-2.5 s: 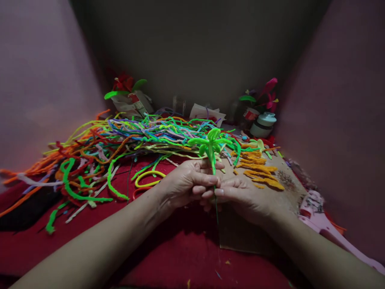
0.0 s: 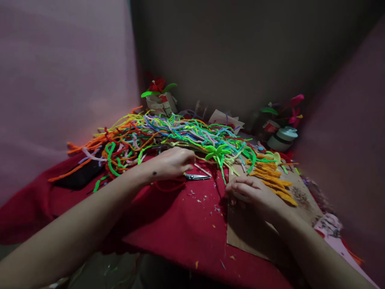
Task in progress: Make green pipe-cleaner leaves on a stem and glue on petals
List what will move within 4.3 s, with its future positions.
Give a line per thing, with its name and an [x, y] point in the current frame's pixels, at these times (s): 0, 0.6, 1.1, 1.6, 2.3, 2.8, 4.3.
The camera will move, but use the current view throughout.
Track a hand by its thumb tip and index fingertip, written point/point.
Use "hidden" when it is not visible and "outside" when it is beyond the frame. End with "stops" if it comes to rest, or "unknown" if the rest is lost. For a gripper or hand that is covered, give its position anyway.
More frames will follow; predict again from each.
scissors with red and yellow handles: [179, 178] [184, 182] [180, 218] [188, 220] [195, 219] [192, 214] [177, 177]
left hand: [195, 168]/[194, 168] [180, 188]/[185, 181] [188, 228]/[203, 219] [199, 232]/[209, 226] [206, 230]/[213, 224] [204, 218]/[201, 218] [225, 182]/[215, 184]

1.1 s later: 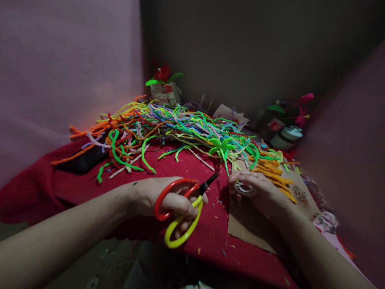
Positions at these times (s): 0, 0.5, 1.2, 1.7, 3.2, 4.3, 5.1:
scissors with red and yellow handles: [188, 206] [195, 208] [202, 207] [199, 202] [180, 165] stops
left hand: [195, 216]/[209, 209] [204, 220]/[214, 215] [211, 219]/[217, 214] [208, 208]/[205, 208] [229, 175]/[220, 177] [228, 179]/[225, 181] [231, 188]/[233, 185]
right hand: [237, 178]/[232, 183] [236, 179]/[231, 183] [235, 180]/[230, 183] [235, 181]/[229, 183] [236, 183]/[230, 188] [230, 184]/[224, 187] [239, 191]/[236, 186]

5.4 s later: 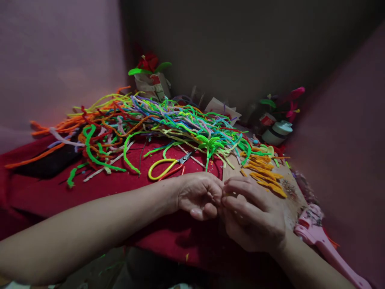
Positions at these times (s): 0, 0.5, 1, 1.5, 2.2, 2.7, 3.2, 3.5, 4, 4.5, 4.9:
green pipe-cleaner flower with leaf and stem: [210, 148] [212, 148] [220, 143] [224, 143] [230, 167] [228, 156] [219, 131] [223, 131] [251, 134] [248, 140] [247, 141]
left hand: [222, 208]/[232, 206] [212, 166]/[204, 175] [222, 167]/[212, 169] [227, 170]/[215, 173] [223, 185]/[215, 186] [221, 175]/[213, 175] [214, 160]/[204, 160] [222, 162]/[218, 165] [239, 158]/[237, 151] [248, 158]/[234, 143] [245, 161]/[233, 156]
right hand: [231, 208]/[224, 209] [215, 193]/[219, 189] [225, 179]/[221, 181] [221, 183]/[222, 186] [221, 195]/[213, 194] [224, 196]/[208, 185] [237, 168]/[232, 165] [230, 173]/[223, 169] [232, 170]/[227, 182] [228, 176]/[226, 190] [227, 176]/[226, 191]

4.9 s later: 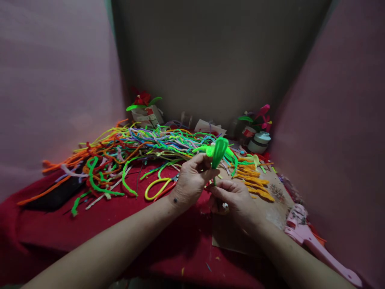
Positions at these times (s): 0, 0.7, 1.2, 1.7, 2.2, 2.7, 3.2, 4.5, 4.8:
green pipe-cleaner flower with leaf and stem: [217, 156] [216, 163] [206, 152] [209, 153] [210, 156] [212, 155] [218, 162] [226, 164] [222, 165]
left hand: [221, 172]/[213, 168] [219, 170]/[213, 172] [215, 166]/[206, 176] [220, 174]/[211, 182] [221, 181]/[220, 188] [217, 178]/[214, 185] [217, 178]/[210, 183] [214, 173]/[216, 167] [221, 180]/[220, 181]
right hand: [211, 186]/[212, 200] [213, 182]/[206, 190] [211, 187]/[212, 194] [213, 188]/[210, 193] [217, 197]/[217, 206] [211, 197]/[203, 194] [211, 190]/[208, 186] [212, 187]/[211, 191] [210, 187]/[209, 196]

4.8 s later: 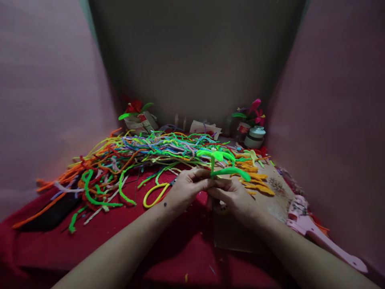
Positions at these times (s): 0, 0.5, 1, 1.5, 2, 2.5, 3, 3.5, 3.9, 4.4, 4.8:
green pipe-cleaner flower with leaf and stem: [217, 165] [206, 160] [202, 156] [230, 172] [233, 173] [231, 170] [226, 165] [226, 162] [222, 162] [227, 159] [233, 164]
left hand: [216, 180]/[216, 181] [214, 178]/[208, 179] [211, 176]/[209, 180] [216, 185]/[218, 189] [218, 186]/[219, 191] [217, 185]/[218, 192] [218, 186]/[219, 184] [218, 186]/[218, 189] [219, 189]/[215, 193] [221, 184]/[219, 195] [222, 186]/[218, 194]
right hand: [206, 188]/[206, 198] [205, 191]/[208, 202] [211, 183]/[207, 182] [228, 170]/[214, 174] [227, 176]/[221, 179] [227, 173]/[224, 179] [217, 181]/[215, 177] [220, 176]/[221, 180] [215, 181]/[212, 179] [219, 177]/[214, 174] [220, 175]/[216, 175]

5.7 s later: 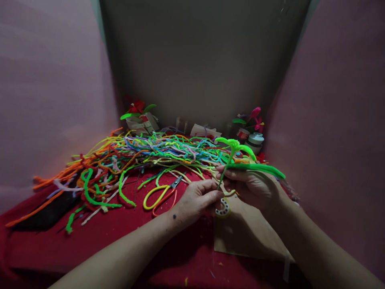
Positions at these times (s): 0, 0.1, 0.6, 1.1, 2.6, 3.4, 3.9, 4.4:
green pipe-cleaner flower with leaf and stem: [235, 160] [233, 159] [234, 161] [237, 163] [214, 161] [204, 169] [205, 167] [203, 159]
left hand: [225, 194]/[222, 200] [225, 193]/[221, 200] [222, 190]/[219, 200] [223, 192]/[226, 199] [210, 172]/[212, 172] [219, 182]/[213, 183] [216, 180]/[212, 181] [205, 170]/[204, 173]
right hand: [226, 174]/[223, 170] [225, 172]/[222, 171] [223, 173]/[220, 175] [224, 175]/[221, 179] [218, 181]/[215, 187] [210, 186]/[210, 200] [212, 184]/[210, 200] [208, 191]/[210, 197]

